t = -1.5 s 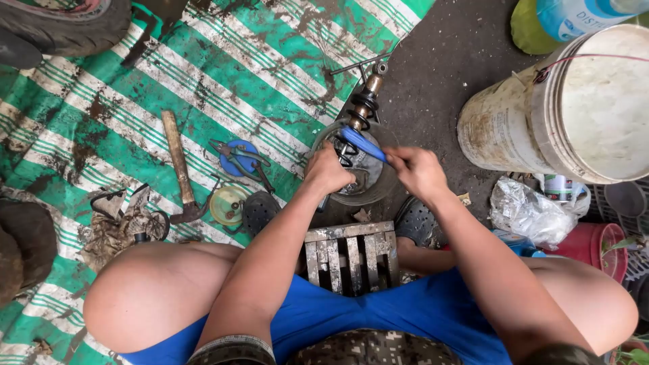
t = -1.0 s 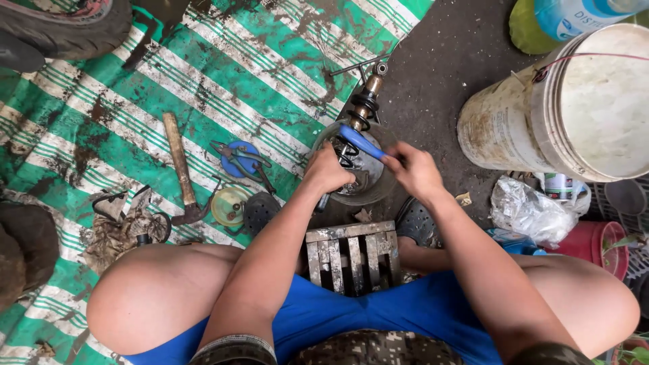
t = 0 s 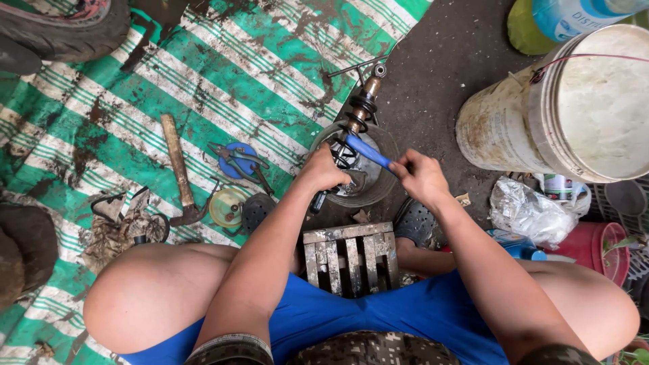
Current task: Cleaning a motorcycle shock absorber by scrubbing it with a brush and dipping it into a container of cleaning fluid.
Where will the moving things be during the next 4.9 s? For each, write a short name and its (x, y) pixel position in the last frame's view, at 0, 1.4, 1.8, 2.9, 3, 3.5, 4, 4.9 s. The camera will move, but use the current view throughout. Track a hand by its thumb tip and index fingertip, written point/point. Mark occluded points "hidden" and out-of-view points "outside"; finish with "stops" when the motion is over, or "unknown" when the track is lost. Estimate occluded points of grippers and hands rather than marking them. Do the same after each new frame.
blue-handled scrub brush: (380, 159) (364, 154) (355, 159) (349, 134) (348, 135) (371, 152) (383, 165) (391, 173)
right hand: (391, 168)/(396, 172) (374, 164)/(376, 171) (361, 163)/(357, 171) (358, 148)/(357, 134) (357, 148)/(356, 134) (379, 163)/(379, 151) (390, 175)/(392, 165) (401, 183)/(404, 176)

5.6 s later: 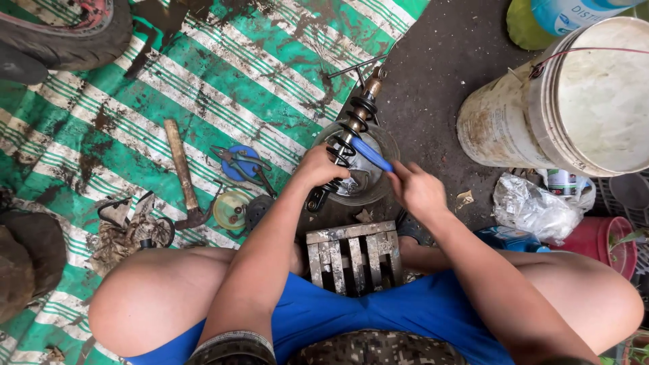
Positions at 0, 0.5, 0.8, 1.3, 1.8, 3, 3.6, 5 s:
blue-handled scrub brush: (382, 163) (393, 169) (364, 149) (391, 164) (346, 134) (389, 162) (367, 146) (374, 141)
left hand: (347, 177)/(336, 160) (357, 173)/(322, 136) (353, 169)/(333, 146) (362, 170)/(331, 147) (353, 173)/(344, 160) (353, 174)/(345, 162) (361, 168)/(332, 150) (350, 170)/(339, 159)
right hand: (389, 175)/(392, 164) (413, 188)/(416, 178) (370, 159)/(378, 161) (408, 181)/(411, 173) (360, 147)/(357, 131) (404, 175)/(401, 162) (369, 162)/(380, 160) (393, 156)/(384, 144)

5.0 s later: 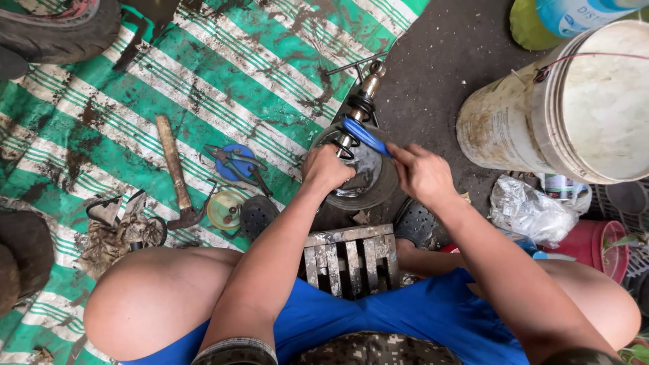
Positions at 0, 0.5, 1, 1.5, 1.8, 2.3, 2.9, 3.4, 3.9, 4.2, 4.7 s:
blue-handled scrub brush: (377, 145) (384, 150) (400, 169) (363, 161) (385, 162) (368, 136) (381, 150) (388, 153) (379, 145) (382, 147) (398, 161)
left hand: (351, 173)/(340, 161) (352, 172)/(340, 164) (354, 169)/(335, 152) (359, 173)/(333, 153) (353, 172)/(330, 141) (350, 176)/(336, 149) (350, 179)/(341, 162) stops
right hand: (396, 161)/(387, 148) (402, 167)/(394, 152) (420, 190)/(418, 174) (365, 170)/(367, 178) (402, 183)/(403, 173) (383, 155)/(377, 139) (399, 169)/(390, 150) (404, 171)/(399, 157) (394, 162)/(388, 146) (399, 166)/(391, 148) (419, 176)/(409, 159)

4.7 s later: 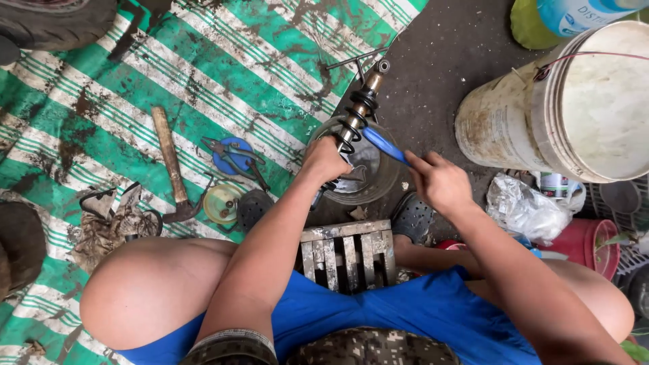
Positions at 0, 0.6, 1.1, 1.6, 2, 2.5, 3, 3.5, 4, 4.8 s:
blue-handled scrub brush: (396, 153) (357, 147) (371, 169) (350, 118) (351, 118) (352, 118) (387, 168) (362, 162) (402, 157) (380, 141)
left hand: (348, 170)/(339, 154) (348, 168)/(339, 154) (340, 160)/(332, 148) (337, 162)/(331, 152) (339, 162)/(332, 153) (340, 163)/(334, 151) (341, 165)/(336, 152) (355, 173)/(335, 152) stops
right hand: (416, 169)/(406, 152) (354, 160)/(365, 160) (396, 183)/(387, 175) (368, 140)/(360, 122) (372, 141)/(363, 123) (371, 143)/(363, 123) (406, 189)/(400, 173) (358, 174)/(358, 181) (418, 174)/(417, 161) (394, 154)/(391, 143)

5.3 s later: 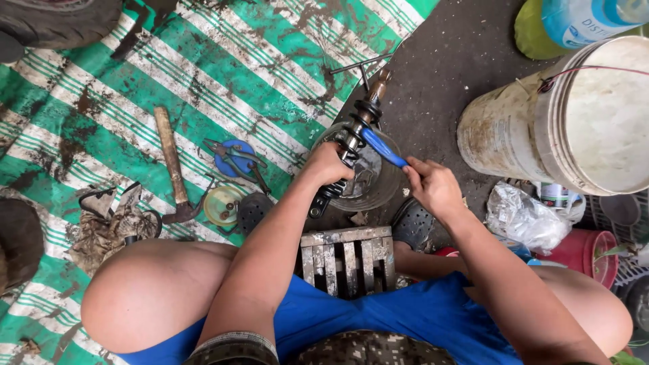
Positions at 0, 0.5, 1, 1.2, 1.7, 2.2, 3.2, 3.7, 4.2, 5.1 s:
blue-handled scrub brush: (393, 157) (394, 161) (364, 131) (385, 153) (390, 155) (390, 153) (361, 150) (365, 166) (376, 138) (366, 131)
left hand: (353, 177)/(346, 162) (353, 176)/(346, 163) (350, 177)/(344, 162) (350, 177)/(343, 163) (350, 175)/(343, 162) (349, 174)/(338, 160) (352, 171)/(332, 151) (341, 166)/(329, 147) (349, 173)/(340, 157) (350, 173)/(343, 156)
right hand: (407, 169)/(405, 160) (407, 172)/(407, 163) (376, 145)/(377, 135) (394, 161)/(394, 151) (403, 168)/(404, 158) (402, 165)/(403, 156) (360, 161)/(371, 159) (378, 183)/(376, 175) (389, 155)/(387, 140) (377, 149)/(375, 131)

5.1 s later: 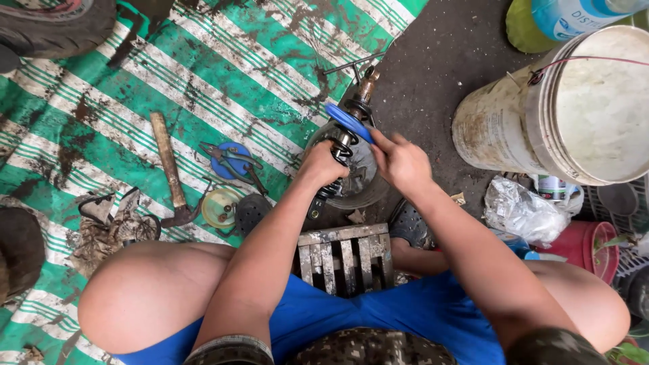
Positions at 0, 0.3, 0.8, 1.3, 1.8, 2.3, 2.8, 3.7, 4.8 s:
coil-spring shock absorber: (343, 142) (344, 142) (345, 142) (341, 137) (398, 121) (458, 138) (463, 126) (455, 132) (415, 149)
blue-handled scrub brush: (360, 131) (383, 150) (408, 158) (454, 139) (538, 111) (556, 113) (575, 117) (597, 120) (488, 134)
left hand: (347, 174)/(339, 156) (348, 174)/(339, 158) (349, 176)/(338, 158) (355, 169)/(328, 143) (369, 176)/(404, 147) (400, 192)/(455, 166) (412, 170)/(438, 161) (422, 185)/(458, 153) (376, 153)/(443, 165)
right hand: (372, 149)/(369, 130) (398, 167)/(395, 150) (426, 180)/(423, 164) (462, 176)/(472, 146) (516, 146)/(515, 144) (504, 154)/(512, 149) (508, 173)/(529, 163) (530, 189)/(549, 175) (507, 147)/(480, 174)

